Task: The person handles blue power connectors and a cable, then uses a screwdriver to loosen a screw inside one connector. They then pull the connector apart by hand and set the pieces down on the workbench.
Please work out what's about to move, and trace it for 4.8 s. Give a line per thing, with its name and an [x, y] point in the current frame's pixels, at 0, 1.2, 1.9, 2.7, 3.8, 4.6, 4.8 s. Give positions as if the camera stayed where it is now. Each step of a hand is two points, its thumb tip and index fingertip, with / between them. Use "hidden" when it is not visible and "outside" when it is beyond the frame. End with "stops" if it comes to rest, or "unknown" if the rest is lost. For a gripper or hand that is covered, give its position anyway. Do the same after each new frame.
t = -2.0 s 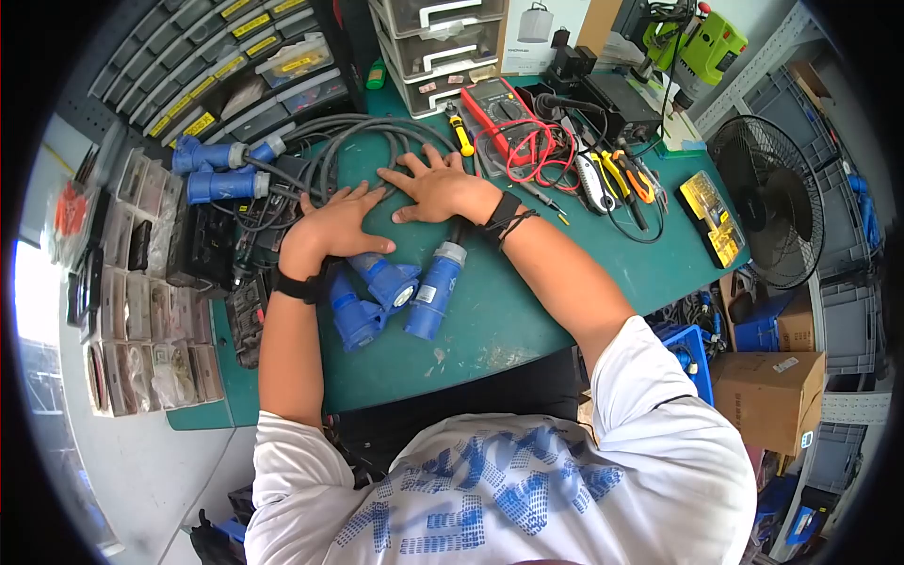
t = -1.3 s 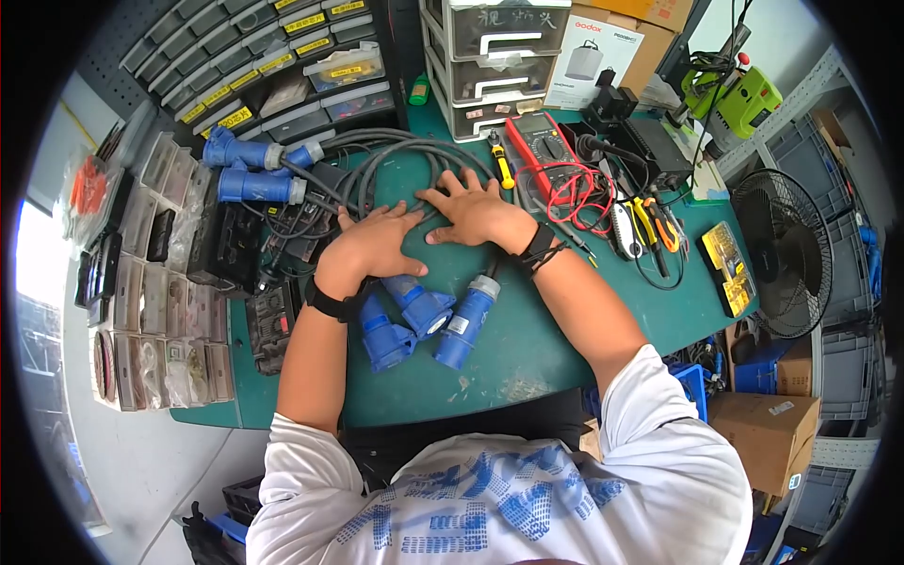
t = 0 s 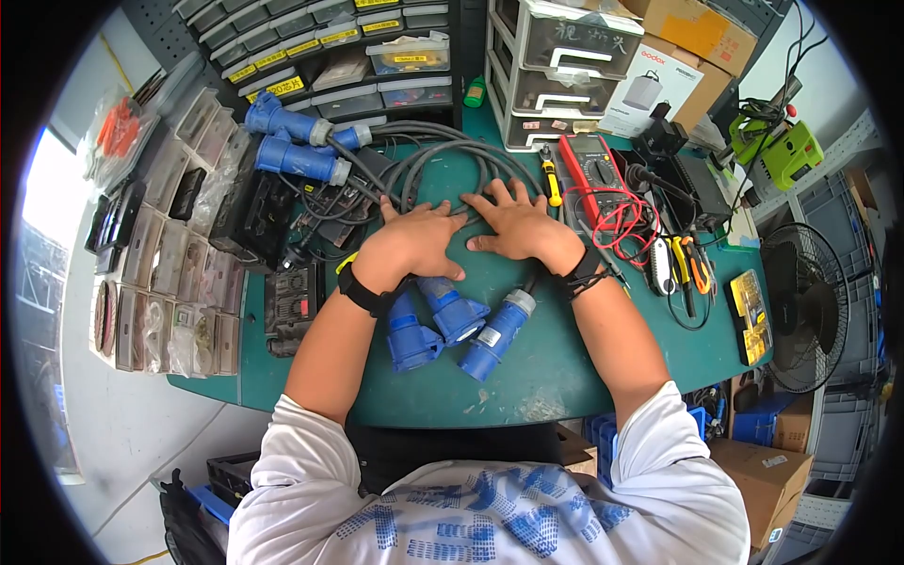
blue pin plug with white label: [496, 336] [496, 336] [496, 336] [496, 336] [488, 144] [484, 281] [470, 266]
coiled dark gray cable: [452, 150] [452, 150] [452, 150] [472, 152] [440, 154] [449, 155] [450, 150]
right hand: [469, 250]/[466, 198] [479, 249]/[469, 198] [552, 157]/[554, 139] [536, 201]/[536, 182] [515, 213]/[506, 179] [521, 292]/[506, 258] [517, 285]/[508, 250]

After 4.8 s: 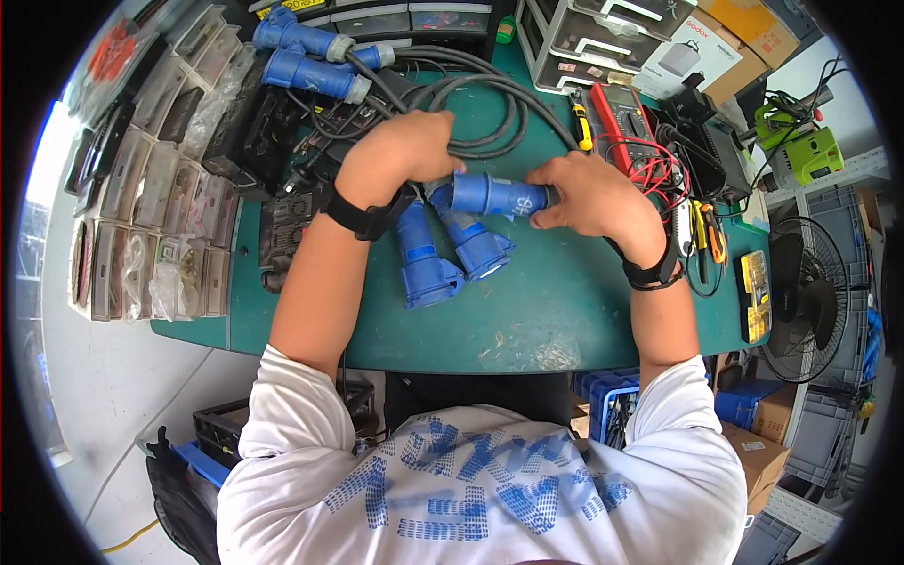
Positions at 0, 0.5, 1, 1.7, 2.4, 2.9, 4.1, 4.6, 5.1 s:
blue pin plug with white label: [500, 198] [530, 234] [485, 223] [491, 218] stops
worn blue socket connector: [472, 236] [458, 183] [465, 152] [551, 162] [520, 179] [555, 108] [583, 107] [584, 101] [566, 115]
gray gland nut: [438, 188] [441, 146] [447, 78] [512, 113] hidden hidden [515, 108] [522, 100] [503, 114]
coiled dark gray cable: [477, 81] [515, 71] [520, 65] [543, 68] [508, 71] [534, 77] [535, 67] [479, 51] [474, 54]
left hand: [450, 162]/[433, 130] [462, 122]/[483, 56] [478, 67]/[476, 34] [491, 103]/[536, 62] [474, 174]/[476, 154] [504, 113]/[501, 86] [533, 132]/[508, 71] [553, 103]/[510, 73] [530, 135]/[503, 87]
right hand: [547, 223]/[538, 186] [573, 240]/[548, 210] [528, 208]/[503, 166] [526, 175]/[502, 168] [529, 202]/[527, 160] [580, 75]/[552, 89] [626, 79]/[592, 78] [629, 77]/[594, 79] [612, 89]/[581, 92]

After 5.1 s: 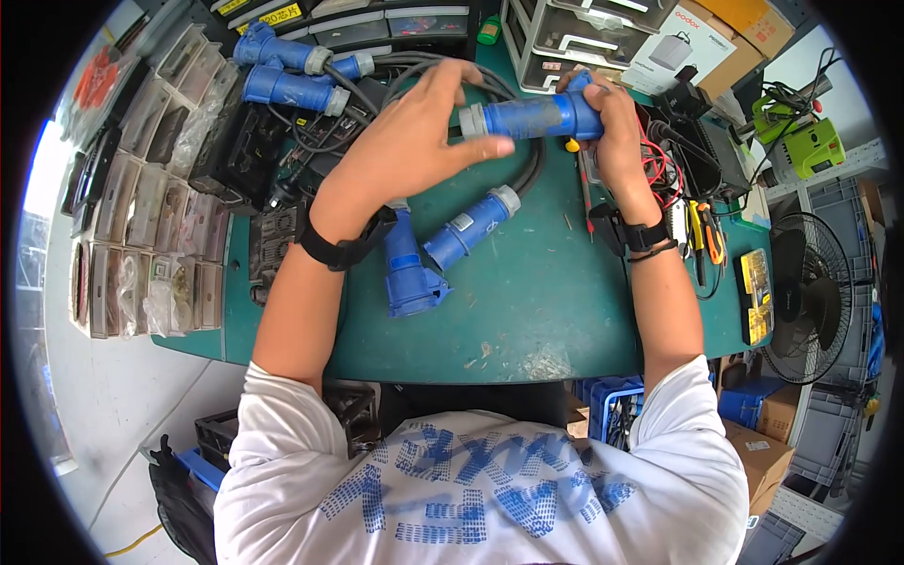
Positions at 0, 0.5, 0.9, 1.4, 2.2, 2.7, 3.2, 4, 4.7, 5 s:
worn blue socket connector: [541, 117] [536, 147] [528, 148] [528, 157] [530, 149] [560, 127] [508, 146] [509, 166] [531, 151] [494, 147]
gray gland nut: [473, 121] [464, 149] [451, 152] [457, 165] [452, 158] [404, 122] [414, 113] stops
coiled dark gray cable: [431, 62] [447, 77] [436, 78] [445, 78] [443, 75] [450, 74] [439, 70] [463, 70] [452, 69] [448, 70]
left hand: [506, 140]/[476, 91] [476, 184]/[454, 132] [474, 182]/[447, 135] [471, 209]/[448, 159] [494, 188]/[468, 136] [411, 133]/[416, 97] [468, 177]/[491, 117] [463, 178]/[494, 129] [366, 226]/[405, 206] [375, 232]/[409, 201]
right hand: [593, 87]/[563, 92] [564, 145]/[558, 115] [566, 153]/[564, 112] [552, 166]/[554, 121] [560, 151]/[561, 112] [608, 107]/[586, 104] [517, 156]/[532, 114] [500, 219]/[520, 112] [553, 175]/[559, 116] [514, 218]/[511, 141]

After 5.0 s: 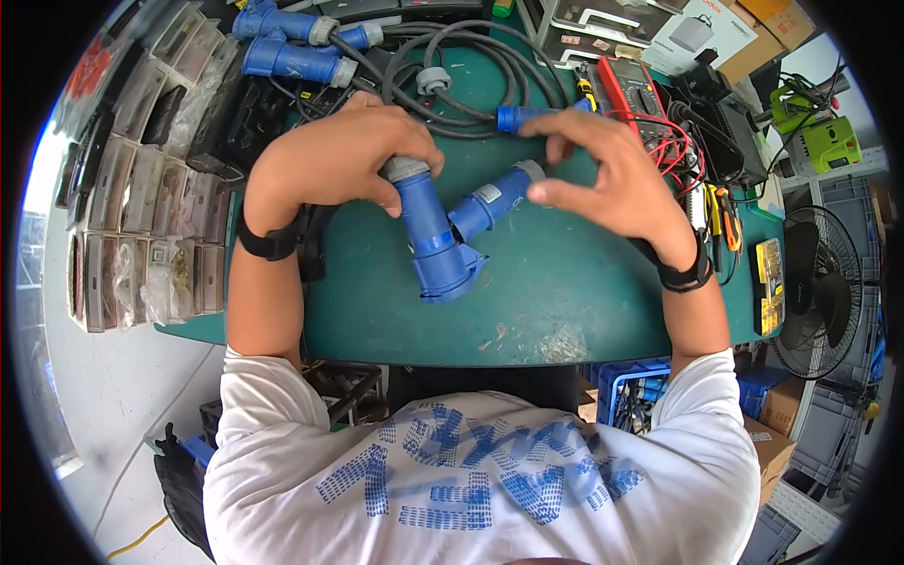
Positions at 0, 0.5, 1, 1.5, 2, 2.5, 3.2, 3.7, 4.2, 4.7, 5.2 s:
blue socket connector with lid: [434, 239] [528, 113] [528, 127] [537, 129] [518, 143] [535, 116] [547, 110] [560, 117] [557, 111] [569, 111] [561, 110]
gray gland nut: [407, 169] [426, 146] [446, 122] [452, 123] [436, 132] [448, 123] [466, 110] [475, 125] [471, 106] [481, 103] [472, 96]
left hand: [386, 207]/[423, 174] [471, 122]/[469, 73] [451, 132]/[453, 101] [461, 138]/[461, 112] [439, 161]/[443, 135] [458, 120]/[460, 91] [474, 136]/[473, 84] [495, 165]/[491, 107] [493, 142]/[473, 94] [498, 131]/[481, 91] [500, 132]/[485, 82]
right hand: [537, 193]/[534, 112] [556, 130]/[564, 72] [535, 160]/[543, 81] [558, 160]/[559, 58] [542, 180]/[533, 78] [579, 111]/[555, 101] [594, 120]/[574, 83] [599, 122]/[584, 73] [604, 113]/[578, 78] [623, 121]/[594, 74] [612, 126]/[591, 75]

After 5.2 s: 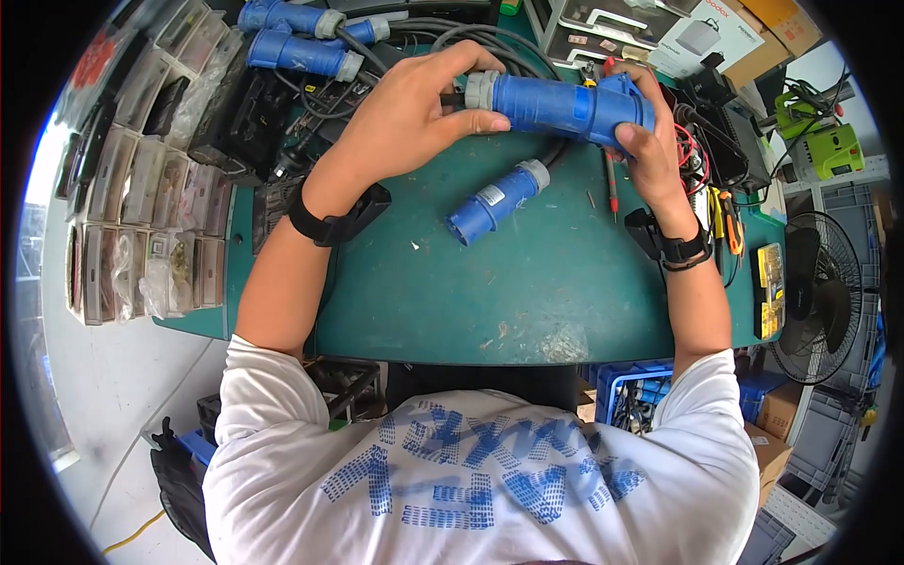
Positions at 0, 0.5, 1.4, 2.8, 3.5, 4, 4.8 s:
blue socket connector with lid: [571, 109] [572, 110] [574, 115] [555, 145] [552, 124] [541, 140] [554, 120]
gray gland nut: [480, 92] [482, 98] [481, 112] [460, 141] [467, 118] [455, 138] [466, 115]
left hand: [509, 129]/[494, 78] [523, 123]/[499, 77] [523, 132]/[500, 93] [483, 199]/[491, 142] [494, 152]/[492, 112] [480, 186]/[467, 142] [507, 152]/[479, 110]
right hand: [620, 126]/[599, 75] [626, 132]/[602, 76] [629, 140]/[606, 75] [605, 172]/[587, 96] [582, 168]/[592, 84] [579, 187]/[579, 89] [592, 154]/[590, 59]

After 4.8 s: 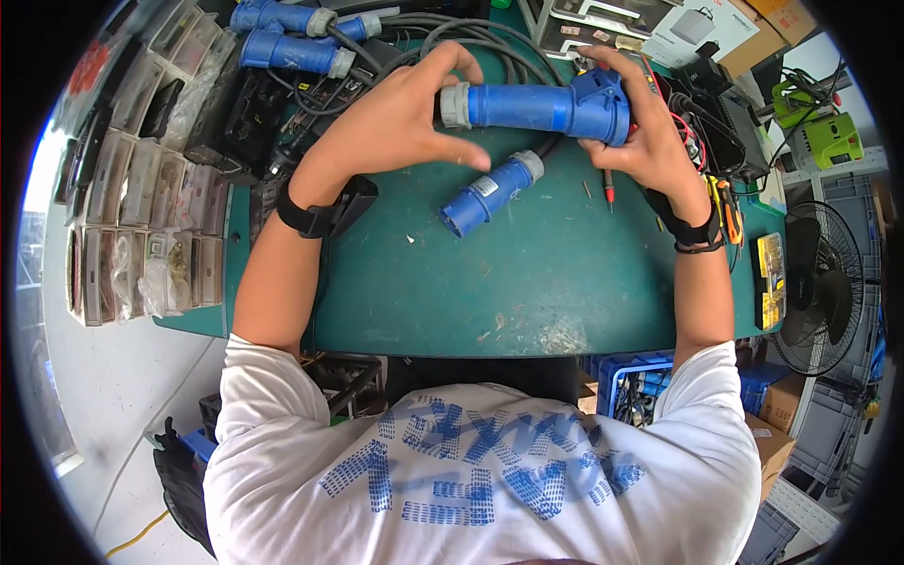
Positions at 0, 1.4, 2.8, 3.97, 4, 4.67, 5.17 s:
blue pin plug with white label: [490, 194] [490, 194] [480, 141] [489, 130] stops
blue socket connector with lid: [545, 109] [572, 98] [501, 83] [501, 168] stops
gray gland nut: [455, 106] hidden hidden [377, 95] stops
coiled dark gray cable: [473, 32] [473, 35] [454, 31] [484, 33] stops
left hand: [498, 142]/[469, 102] [428, 101]/[466, 51] [467, 111]/[465, 65] [455, 177]/[451, 137] [454, 179]/[451, 140] [457, 175]/[451, 148] [455, 178]/[452, 149]
right hand: [585, 143]/[579, 47] [594, 94]/[596, 50] [506, 156]/[523, 123] [643, 82]/[648, 77] [663, 72]/[669, 71] [745, 155]/[748, 153] [709, 204]/[712, 199]

